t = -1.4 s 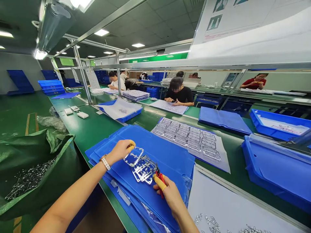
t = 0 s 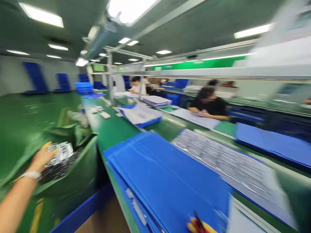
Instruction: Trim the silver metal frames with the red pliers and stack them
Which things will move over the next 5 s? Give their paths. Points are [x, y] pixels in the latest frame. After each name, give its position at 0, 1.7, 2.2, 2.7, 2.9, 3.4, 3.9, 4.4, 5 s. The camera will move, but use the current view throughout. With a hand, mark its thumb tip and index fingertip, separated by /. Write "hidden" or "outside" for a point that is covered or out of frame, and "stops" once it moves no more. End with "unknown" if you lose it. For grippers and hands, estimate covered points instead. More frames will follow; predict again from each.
red pliers: hidden [304, 204] [301, 197] outside outside outside outside outside hidden
blue tray with white liner: [231, 167] [219, 158] [223, 156] [230, 146] [232, 148] [189, 165] [166, 187] [176, 191] [176, 191]
silver metal frame: [272, 186] [272, 186] [272, 186] [272, 186] [272, 186] [272, 186] [272, 186] [178, 230] [175, 205]

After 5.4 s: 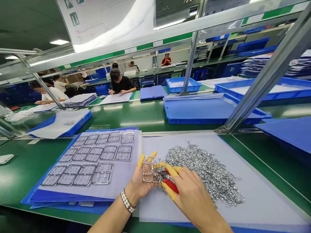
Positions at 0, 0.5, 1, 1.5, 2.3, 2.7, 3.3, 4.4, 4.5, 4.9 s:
red pliers: [168, 180] [158, 169] [160, 172] [158, 180] [167, 182] [164, 181] [165, 174] [149, 181] [148, 181] [156, 170]
left hand: [144, 154]/[156, 153] [146, 153]/[159, 158] [145, 154]/[156, 155] [145, 153]/[157, 154] [143, 153]/[156, 154] [145, 154]/[157, 155] [147, 156]/[161, 161] [145, 152]/[151, 149] stops
right hand: [168, 180]/[165, 166] [159, 169]/[157, 158] [162, 171]/[159, 161] [158, 179]/[157, 168] [169, 180]/[166, 168] [168, 179]/[164, 171] [169, 171]/[167, 167] [159, 175]/[150, 167] [156, 178]/[148, 169] [157, 172]/[156, 161]

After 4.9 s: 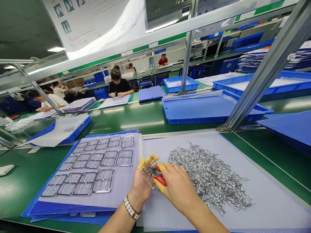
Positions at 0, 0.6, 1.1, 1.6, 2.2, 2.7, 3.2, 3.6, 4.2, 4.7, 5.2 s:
red pliers: [158, 175] [158, 177] [159, 177] [164, 172] [170, 177] [168, 177] [165, 184] [165, 185] [193, 186] [182, 187] [181, 188]
silver metal frame: [150, 172] [150, 171] [151, 172] [154, 173] [155, 173] [154, 173] [153, 171] [153, 171] [162, 179] [129, 185] [126, 185]
left hand: [145, 157]/[153, 153] [146, 158]/[153, 155] [147, 158]/[154, 156] [149, 160]/[157, 157] [148, 158]/[156, 156] [147, 159]/[155, 156] [146, 157]/[154, 155] [146, 158]/[153, 155] [163, 165]/[169, 161] [136, 186]/[137, 164] [128, 166]/[131, 146]
right hand: [159, 177]/[158, 166] [158, 177]/[157, 165] [162, 177]/[160, 166] [166, 171]/[165, 166] [170, 178]/[171, 172] [172, 178]/[171, 175] [167, 184]/[166, 178] [167, 184]/[165, 177] [190, 187]/[189, 174] [178, 188]/[178, 176] [178, 189]/[177, 176]

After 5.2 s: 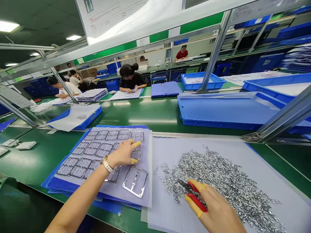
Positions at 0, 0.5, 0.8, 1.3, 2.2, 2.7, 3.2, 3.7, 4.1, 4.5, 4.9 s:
red pliers: [193, 194] [188, 194] [181, 191] [178, 187] [175, 184] [174, 183] [176, 182] [176, 192] stops
silver metal frame: [134, 152] [162, 172] [169, 177] [167, 182] [169, 184] [168, 182] [167, 181] [168, 179] stops
left hand: [136, 161]/[141, 142] [145, 156]/[159, 152] [159, 162]/[168, 156] [154, 156]/[173, 161] [159, 158]/[178, 169] [157, 158]/[177, 168] [157, 159]/[174, 166] [158, 157]/[174, 161] stops
right hand: [190, 195]/[190, 181] [186, 191]/[183, 177] [181, 191]/[178, 178] [180, 188]/[177, 171] [178, 184]/[179, 179] [177, 183]/[178, 180] [183, 181]/[178, 171] [181, 190]/[177, 183] [183, 190]/[177, 182] [184, 191]/[179, 186] [184, 190]/[179, 187]

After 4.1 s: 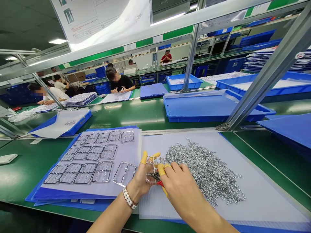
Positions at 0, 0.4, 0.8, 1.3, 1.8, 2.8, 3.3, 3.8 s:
red pliers: [159, 179] [160, 180] [160, 179] [174, 179] [169, 181] [164, 180] [169, 174] [171, 174]
left hand: [145, 152]/[159, 155] [146, 152]/[159, 155] [146, 152]/[159, 155] [144, 152]/[158, 152] [146, 153]/[161, 156] [146, 152]/[160, 156] [147, 153]/[164, 159] [147, 153]/[162, 158]
right hand: [167, 178]/[162, 171] [168, 178]/[163, 174] [167, 177]/[164, 175] [176, 180]/[172, 167] [173, 181]/[171, 175] [172, 180]/[169, 178] [172, 171]/[171, 166] [175, 171]/[172, 165]

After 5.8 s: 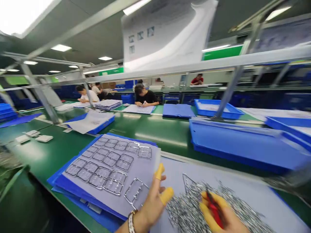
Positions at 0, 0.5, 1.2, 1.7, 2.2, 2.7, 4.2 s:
red pliers: hidden [172, 222] [180, 211] [180, 211] [186, 213] [189, 205] [191, 226]
silver metal frame: [192, 187] [181, 196] [173, 198] [173, 199] [174, 202] [177, 206] [177, 201]
left hand: [170, 192]/[162, 168] [174, 181]/[185, 180] [173, 187]/[177, 180] [174, 189]/[178, 181] [172, 185]/[177, 179] [177, 188]/[182, 184] [172, 182]/[181, 182]

